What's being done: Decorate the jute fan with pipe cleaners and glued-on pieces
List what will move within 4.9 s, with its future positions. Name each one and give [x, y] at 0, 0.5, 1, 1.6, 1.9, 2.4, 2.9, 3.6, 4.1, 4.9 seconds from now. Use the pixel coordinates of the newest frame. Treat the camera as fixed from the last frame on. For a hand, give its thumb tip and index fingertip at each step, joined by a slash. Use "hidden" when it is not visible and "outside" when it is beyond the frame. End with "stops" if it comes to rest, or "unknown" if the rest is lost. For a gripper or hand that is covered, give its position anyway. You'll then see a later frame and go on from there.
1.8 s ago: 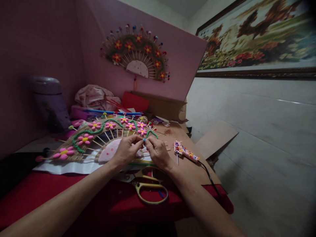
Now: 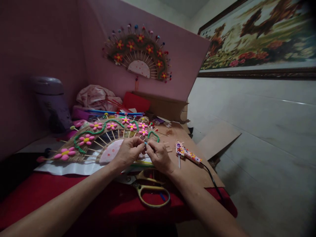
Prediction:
floral-patterned hot glue gun: [183, 151] [183, 151] [183, 151] [184, 151] [197, 145] [172, 156] stops
left hand: [147, 145]/[146, 149] [149, 142]/[149, 139] [146, 140]/[146, 141] [145, 141]/[142, 141] [147, 143]/[142, 143] [150, 147]/[146, 149] stops
right hand: [147, 146]/[147, 154] [148, 141]/[150, 148] [148, 139]/[147, 149] [188, 155]/[184, 149] [194, 155]/[193, 160] [165, 166]/[176, 186] [165, 165]/[175, 184] [164, 165]/[172, 183] [164, 166]/[169, 181] [163, 166]/[168, 180]

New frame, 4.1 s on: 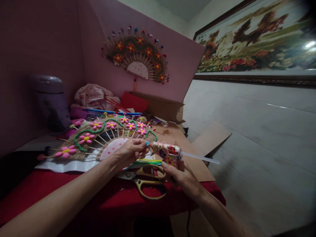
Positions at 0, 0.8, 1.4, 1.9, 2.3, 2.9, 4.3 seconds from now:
floral-patterned hot glue gun: [169, 153] [169, 153] [169, 153] [170, 153] [169, 154] [169, 157] [180, 144]
right hand: [162, 161]/[167, 175] [162, 162]/[166, 175] [162, 161]/[167, 176] [162, 161]/[167, 176] [161, 161]/[168, 180] [161, 165]/[160, 174] [182, 149]/[181, 145]

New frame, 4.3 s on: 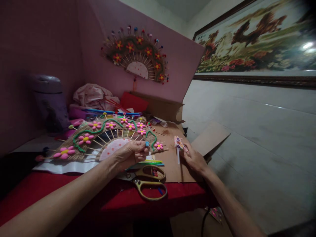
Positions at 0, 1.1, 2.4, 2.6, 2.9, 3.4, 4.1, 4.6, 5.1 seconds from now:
small blue pipe cleaner coil: [147, 144] [147, 145] [163, 134] [162, 131] [162, 135] stops
left hand: [148, 147]/[144, 149] [147, 147]/[147, 147] [148, 151]/[146, 148] [147, 152]/[145, 149] stops
right hand: [182, 150]/[181, 145] [147, 148]/[146, 142] [162, 134]/[161, 134] [163, 131]/[161, 131] [162, 135]/[162, 134] stops

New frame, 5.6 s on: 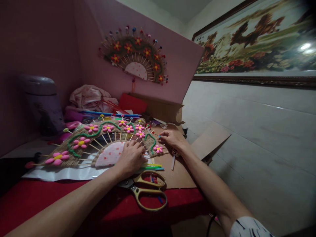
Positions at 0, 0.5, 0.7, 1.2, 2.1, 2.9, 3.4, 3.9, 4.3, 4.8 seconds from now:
right hand: [158, 137]/[159, 137] [159, 137]/[159, 137] [160, 137]/[159, 137] [158, 134]/[156, 133] [155, 134]/[153, 130] [154, 132]/[153, 128] stops

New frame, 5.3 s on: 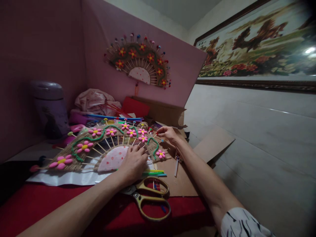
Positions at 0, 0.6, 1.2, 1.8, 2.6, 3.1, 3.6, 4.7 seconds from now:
right hand: [158, 135]/[158, 132] [158, 135]/[157, 133] [156, 135]/[157, 134] [157, 136]/[156, 134] [160, 136]/[155, 133] [162, 137]/[156, 134] [162, 137]/[155, 134] [159, 136]/[160, 140]

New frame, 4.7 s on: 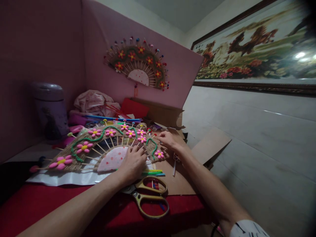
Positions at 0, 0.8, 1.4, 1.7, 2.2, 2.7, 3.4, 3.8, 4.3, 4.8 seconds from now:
left hand: [144, 163]/[145, 163] [142, 145]/[141, 149] [155, 163]/[152, 165] [154, 158]/[145, 167] [147, 146]/[142, 152] [144, 143]/[138, 150] [143, 148]/[143, 151] [140, 142]/[138, 153] [138, 142]/[137, 150] [142, 147]/[139, 153]
right hand: [158, 137]/[158, 140] [156, 143]/[155, 145] [172, 147]/[172, 150] [181, 136]/[182, 139] [168, 140]/[168, 141] [162, 143]/[163, 144] [162, 140]/[161, 140] [170, 137]/[165, 141] [166, 143]/[164, 146] [165, 142]/[163, 143]

